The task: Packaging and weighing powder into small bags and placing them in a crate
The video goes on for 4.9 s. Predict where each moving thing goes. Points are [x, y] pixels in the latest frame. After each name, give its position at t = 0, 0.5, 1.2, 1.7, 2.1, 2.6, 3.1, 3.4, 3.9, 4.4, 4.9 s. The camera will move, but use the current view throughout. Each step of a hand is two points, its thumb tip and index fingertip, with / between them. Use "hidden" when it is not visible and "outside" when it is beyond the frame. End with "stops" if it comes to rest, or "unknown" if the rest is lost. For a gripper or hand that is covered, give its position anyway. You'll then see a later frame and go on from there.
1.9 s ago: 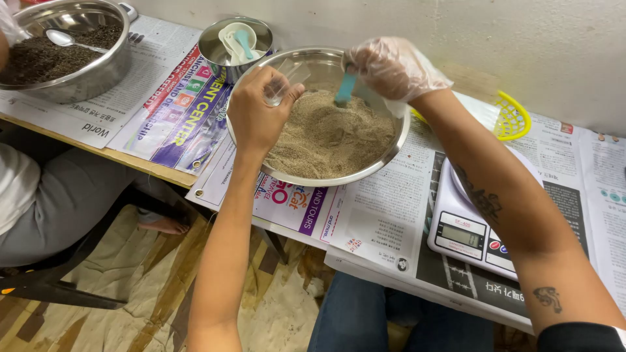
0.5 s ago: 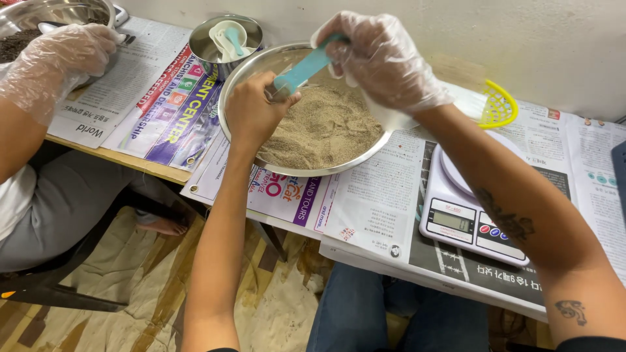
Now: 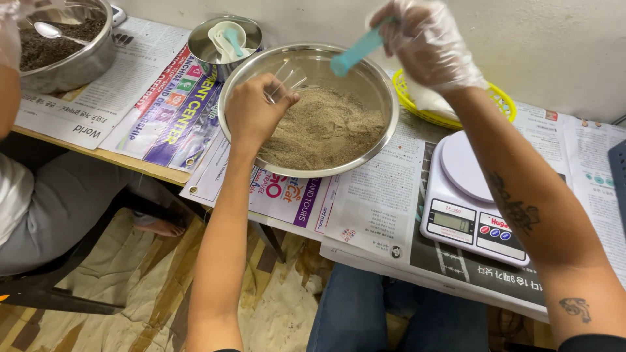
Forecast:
teal measuring scoop: [358, 51] [363, 79] [293, 86] [350, 84] [334, 109] [350, 103] [356, 53] [306, 80] [345, 108] [342, 61] [352, 90]
small clear plastic bag of powder: [284, 84] [285, 86] [279, 93] [247, 84] [256, 87] [267, 88] [288, 94] [281, 96] [283, 91] [288, 96] [272, 88]
left hand: [303, 95]/[283, 99] [301, 97]/[284, 99] [304, 100]/[288, 102] [254, 62]/[258, 73] [275, 77]/[277, 89] [295, 91]/[287, 99] [310, 110]/[291, 110] [306, 110]/[296, 113] [305, 108]/[293, 111] [309, 114]/[296, 119] [292, 94]/[292, 100]
right hand: [383, 18]/[374, 36] [392, 60]/[381, 63] [318, 66]/[299, 68] [375, 58]/[367, 63] [371, 91]/[339, 94] [374, 79]/[370, 98] [394, 31]/[383, 33] [352, 57]/[312, 56] [361, 85]/[351, 93] [378, 39]/[363, 43] [383, 77]/[366, 74]

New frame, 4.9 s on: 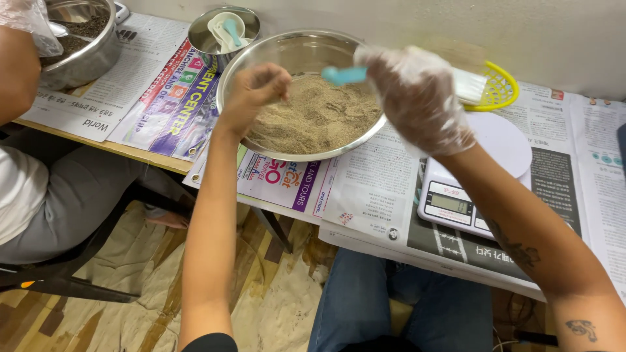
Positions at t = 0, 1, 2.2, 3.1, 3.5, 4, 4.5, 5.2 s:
teal measuring scoop: [347, 75] [331, 133] stops
small clear plastic bag of powder: [268, 76] [513, 78] [498, 140] [503, 142] [507, 136] [504, 134] [500, 146] [495, 144]
left hand: [288, 82]/[288, 87] [551, 87]/[533, 94] [503, 143]/[497, 137] [503, 153]/[499, 135] [511, 131]/[505, 135] [513, 114]/[520, 113] [484, 104]/[486, 95] [476, 101]/[476, 99]
right hand: [374, 59]/[357, 57] [526, 136]/[518, 90] [505, 148]/[515, 144] [515, 136]/[517, 136] [506, 143]/[512, 138] [514, 135]/[516, 134] [516, 138]/[513, 135] [543, 124]/[541, 123]

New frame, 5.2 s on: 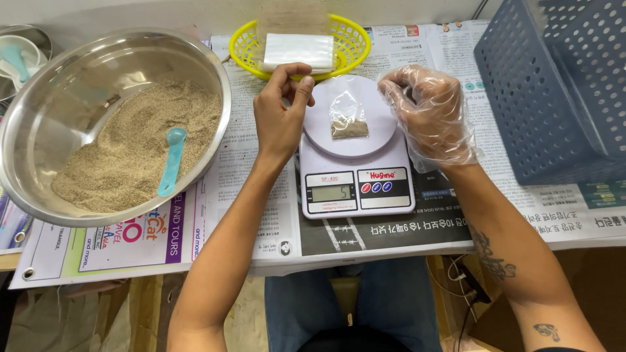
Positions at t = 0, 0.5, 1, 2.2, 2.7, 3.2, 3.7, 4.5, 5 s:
teal measuring scoop: [172, 161] [172, 161] [172, 161] [172, 161] [157, 142] [120, 44] [89, 117] [140, 76] [147, 124]
small clear plastic bag of powder: [348, 117] [348, 117] [348, 117] [95, 115] [45, 103] [72, 102] [76, 115] [84, 119] [19, 112]
left hand: [310, 77]/[310, 73] [315, 91]/[310, 95] [316, 109]/[319, 116] [146, 119]/[129, 130] [76, 105]/[48, 121] [108, 110]/[76, 119] [135, 128]/[101, 122] [132, 127]/[101, 122] [57, 109]/[57, 103]
right hand: [383, 84]/[381, 83] [390, 84]/[384, 83] [380, 95]/[375, 84] [168, 111]/[167, 109] [105, 164]/[111, 166] [71, 32]/[70, 29] [72, 134]/[43, 123] [160, 49]/[146, 54] [131, 130]/[124, 142]

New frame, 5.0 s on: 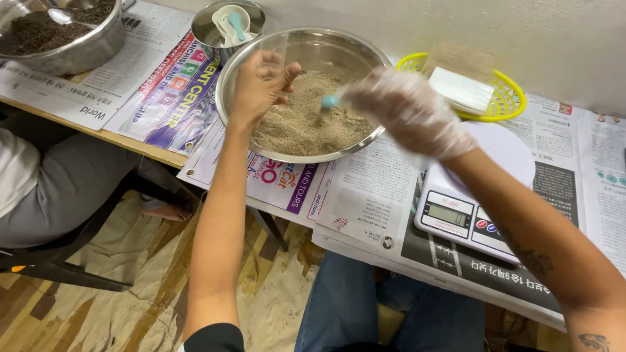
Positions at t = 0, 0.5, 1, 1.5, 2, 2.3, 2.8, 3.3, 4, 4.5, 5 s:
teal measuring scoop: [335, 100] [334, 136] stops
small clear plastic bag of powder: [273, 61] [320, 66] [483, 98] [512, 138] [505, 146] [501, 146] [503, 150] [508, 148] [495, 164] stops
left hand: [299, 67]/[282, 63] [321, 48]/[357, 53] [494, 119]/[487, 93] [501, 135]/[502, 120] [486, 157]/[490, 144] [485, 154]/[491, 143] [494, 155]/[488, 149] [503, 141]/[502, 136] [492, 121]/[487, 102] [495, 115]/[482, 108] [474, 121]/[471, 121]
right hand: [349, 98]/[332, 105] [360, 102]/[360, 90] [495, 104]/[496, 102] [524, 130]/[531, 123] [515, 148]/[519, 138] [504, 154]/[510, 146] [499, 159]/[509, 147] [516, 143]/[518, 137] [509, 161]/[523, 136] [573, 126]/[563, 132] [570, 129]/[562, 134]

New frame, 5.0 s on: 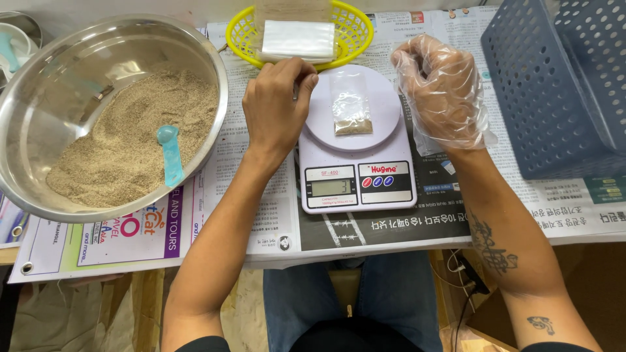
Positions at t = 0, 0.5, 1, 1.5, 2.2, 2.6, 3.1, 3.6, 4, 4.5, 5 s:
small clear plastic bag of powder: [352, 113] [352, 113] [352, 113] [349, 120] [353, 113] [352, 112] [352, 112] [351, 118] [357, 92] [350, 92] [378, 100]
left hand: [312, 78]/[309, 79] [300, 53]/[284, 69] [319, 83]/[310, 84] [328, 95]/[326, 99] [339, 104]/[328, 109] [318, 85]/[314, 85] [316, 85]/[310, 87] [343, 104]/[339, 94] [347, 89]/[347, 87] [345, 89]/[339, 79] [387, 107]/[373, 91]
right hand: [401, 54]/[398, 62] [393, 59]/[391, 70] [385, 71]/[385, 57] [348, 110]/[374, 55] [372, 79]/[389, 35] [385, 71]/[407, 34] [385, 70]/[397, 59] [359, 99]/[374, 62] [371, 75]/[377, 65] [354, 89]/[356, 78] [387, 98]/[386, 93]

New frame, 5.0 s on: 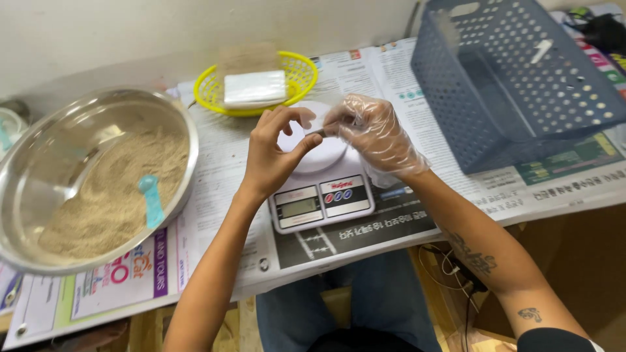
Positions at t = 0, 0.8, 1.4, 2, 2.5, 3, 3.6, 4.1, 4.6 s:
small clear plastic bag of powder: [318, 130] [501, 59] [465, 73] [452, 67] [445, 51] hidden hidden hidden hidden
left hand: [325, 135]/[312, 124] [491, 44]/outside [447, 41]/[459, 39] [447, 14]/[451, 7] [411, 21]/[413, 12] [281, 47]/[282, 43] [223, 59]/[229, 63] [254, 50]/[259, 55] [245, 46]/[249, 51]
right hand: [325, 128]/[322, 124] [504, 64]/[507, 61] [477, 95]/[483, 94] [456, 106]/[457, 81] [453, 99]/[454, 75] [435, 46]/[439, 27] [290, 120]/[290, 115] [291, 107]/[300, 102] [313, 114]/[305, 106]

